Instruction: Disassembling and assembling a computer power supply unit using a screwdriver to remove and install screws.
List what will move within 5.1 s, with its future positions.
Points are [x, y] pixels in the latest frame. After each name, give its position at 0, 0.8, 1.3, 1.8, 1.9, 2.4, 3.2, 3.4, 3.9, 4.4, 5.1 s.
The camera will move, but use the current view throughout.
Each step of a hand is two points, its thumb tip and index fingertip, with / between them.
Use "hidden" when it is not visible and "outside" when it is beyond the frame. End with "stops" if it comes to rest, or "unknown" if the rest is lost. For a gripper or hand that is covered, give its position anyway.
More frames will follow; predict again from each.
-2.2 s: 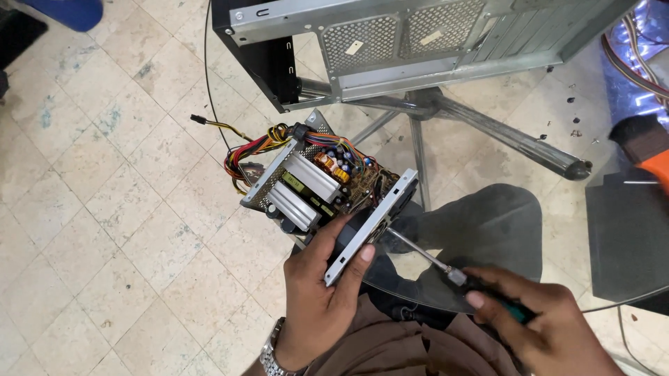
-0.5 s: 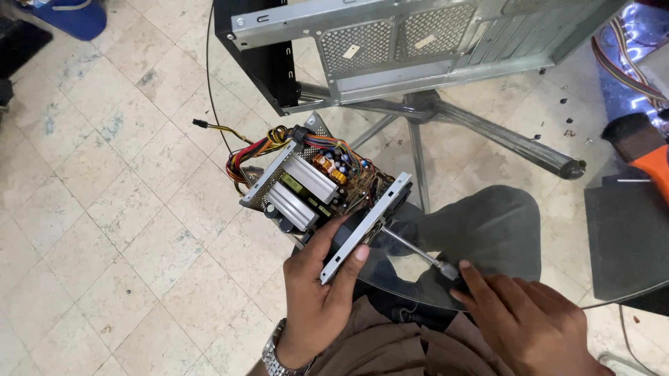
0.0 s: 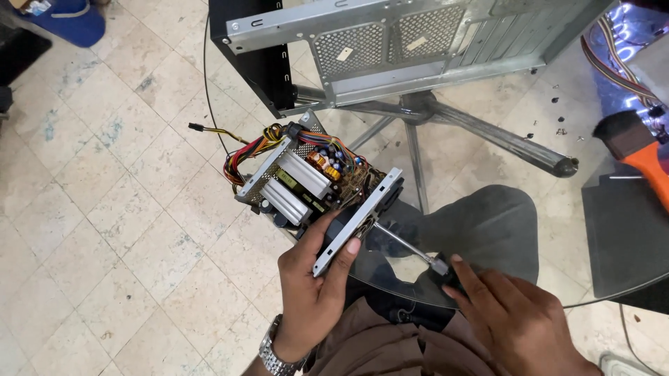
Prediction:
open power supply unit: [318, 194] [310, 189] [309, 183] [320, 195] [327, 200] [350, 204] [374, 198] [374, 194] [366, 188] stops
green-handled screwdriver: [450, 274] [500, 210] [504, 209] [507, 207] [508, 209] [516, 212] [496, 295] [491, 296] [498, 289] [498, 292] [489, 294]
left hand: [353, 242]/[342, 210] [294, 202]/[289, 170] [295, 187]/[296, 157] [328, 217]/[328, 181] [342, 228]/[342, 194] [392, 263]/[378, 228] [437, 266]/[418, 210] [432, 244]/[432, 202] [423, 237]/[428, 201] [419, 237]/[426, 200] [415, 241]/[423, 205]
right hand: [449, 297]/[455, 260] [508, 231]/[507, 206] [504, 229]/[509, 205] [510, 223]/[516, 200] [510, 225]/[519, 202] [518, 229]/[529, 201] [499, 312]/[502, 289] [494, 311]/[496, 280] [507, 324]/[500, 278] [499, 315]/[492, 278] [484, 311]/[498, 284]

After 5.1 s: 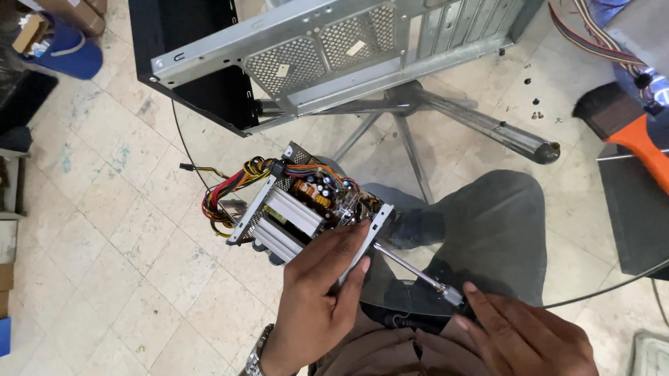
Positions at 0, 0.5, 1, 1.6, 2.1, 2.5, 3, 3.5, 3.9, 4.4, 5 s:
green-handled screwdriver: [460, 302] [480, 311] [482, 280] [476, 279] [478, 274] [476, 276] [494, 285] [455, 296] [451, 294] [453, 301] [444, 298]
left hand: [364, 260]/[369, 222] [369, 265]/[370, 226] [390, 247]/[389, 200] [388, 240]/[391, 202] [387, 238]/[389, 206] [384, 241]/[386, 208] [386, 245]/[387, 208] [366, 259]/[360, 216] [365, 258]/[355, 216] [356, 258]/[355, 236] [353, 254]/[344, 262]
right hand: [457, 320]/[467, 292] [479, 332]/[482, 298] [478, 298]/[488, 282] [485, 293]/[480, 279] [476, 299]/[486, 272] [474, 302]/[482, 266] [489, 307]/[504, 278] [450, 306]/[462, 288] [447, 306]/[458, 287] [467, 315]/[452, 298] [443, 315]/[447, 288]

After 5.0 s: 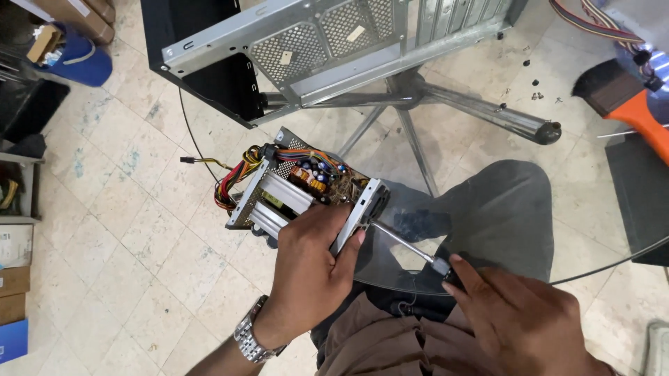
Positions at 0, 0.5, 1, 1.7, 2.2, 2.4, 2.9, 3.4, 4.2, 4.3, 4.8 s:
open power supply unit: [305, 195] [308, 195] [308, 202] [303, 199] [309, 201] [310, 201] [307, 203] [306, 203] [295, 217] [298, 214] [347, 207]
green-handled screwdriver: [450, 273] [443, 276] [468, 264] [470, 256] [471, 254] [468, 254] [470, 255] [478, 266] [462, 160] [446, 148] [446, 148]
left hand: [359, 230]/[350, 238] [358, 236]/[359, 219] [345, 238]/[348, 218] [354, 242]/[348, 230] [362, 243]/[355, 239] [363, 243]/[358, 232] [362, 242]/[355, 243] [362, 236]/[361, 223] [237, 221]/[223, 198] [242, 221]/[237, 200] [268, 228]/[262, 202]
right hand: [449, 289]/[451, 262] [445, 297]/[451, 261] [465, 275]/[480, 250] [473, 279]/[474, 242] [475, 274]/[475, 242] [468, 274]/[477, 243] [464, 280]/[474, 241] [483, 280]/[478, 254] [436, 206]/[445, 171] [386, 262]/[396, 207] [412, 212]/[409, 180]

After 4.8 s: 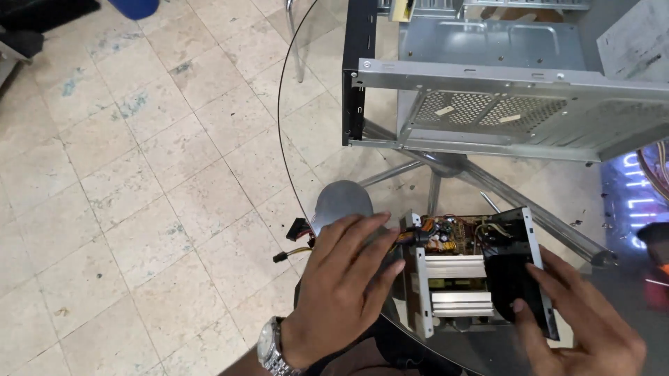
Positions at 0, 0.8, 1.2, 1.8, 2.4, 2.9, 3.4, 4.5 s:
open power supply unit: [476, 274] [422, 237] [426, 231] [444, 237] [443, 235] [443, 230] [441, 237] [455, 243]
left hand: [404, 268]/[400, 239] [378, 240]/[393, 225] [387, 260]/[394, 236] [389, 267]/[399, 249] [394, 267]/[403, 255] [397, 265]/[396, 238] [395, 241]/[399, 239] [405, 256]/[405, 245]
right hand: [521, 298]/[527, 268] [403, 242]/[404, 237] [402, 249]/[406, 243] [425, 277]/[433, 272] [419, 272]/[421, 263] [407, 262]/[413, 257] [416, 258]/[421, 250] [416, 256]/[420, 250]

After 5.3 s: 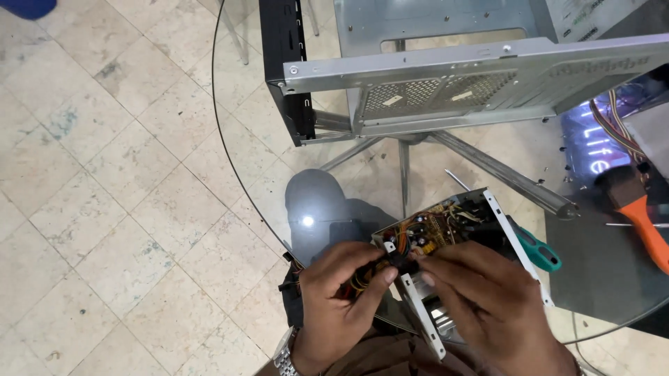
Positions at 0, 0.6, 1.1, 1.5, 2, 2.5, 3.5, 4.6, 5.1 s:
open power supply unit: [460, 266] [467, 267] [468, 266] [470, 269] [472, 273] [477, 276] [479, 265] [489, 259] [479, 248]
green-handled screwdriver: [509, 226] [509, 226] [509, 226] [509, 226] [509, 226] [509, 226] [509, 226] [509, 226] [562, 247]
left hand: [394, 268]/[384, 252] [395, 260]/[392, 258] [393, 260]/[390, 261] [392, 260]/[391, 267] [393, 268]/[390, 261] [393, 274]/[390, 265] [473, 348]/[439, 247] [484, 343]/[476, 260] [476, 349]/[463, 238]
right hand: [431, 278]/[422, 260] [426, 273]/[401, 254] [436, 296]/[420, 268] [426, 287]/[408, 257] [439, 295]/[417, 265] [452, 303]/[429, 282] [551, 262]/[553, 243] [540, 284]/[561, 265] [635, 283]/[630, 268]

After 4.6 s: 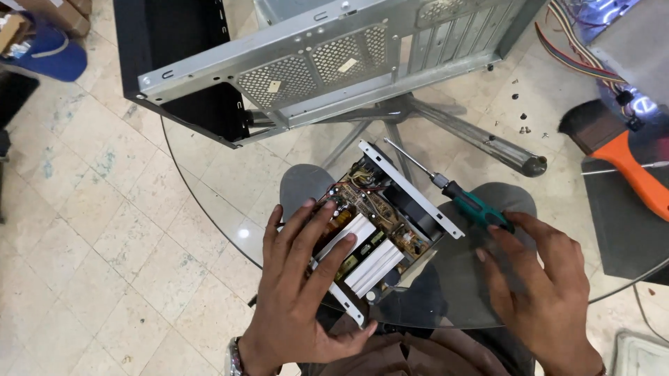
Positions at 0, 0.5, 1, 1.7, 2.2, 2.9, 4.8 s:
open power supply unit: [378, 232] [363, 221] [351, 216] [346, 215] [335, 210] [352, 220] [362, 239]
green-handled screwdriver: [452, 189] [529, 206] [527, 312] [487, 283] [423, 254] [430, 254] outside
left hand: [382, 319]/[354, 234] [372, 326]/[330, 214] [344, 309]/[332, 211] [334, 305]/[330, 213] [331, 311]/[351, 222] [383, 294]/[407, 230] [322, 220]/[300, 148]
right hand: [483, 251]/[496, 228] [600, 237]/[602, 221] outside/[591, 321] [597, 299]/[532, 289] [486, 310]/[478, 239] [458, 292]/[492, 222] outside

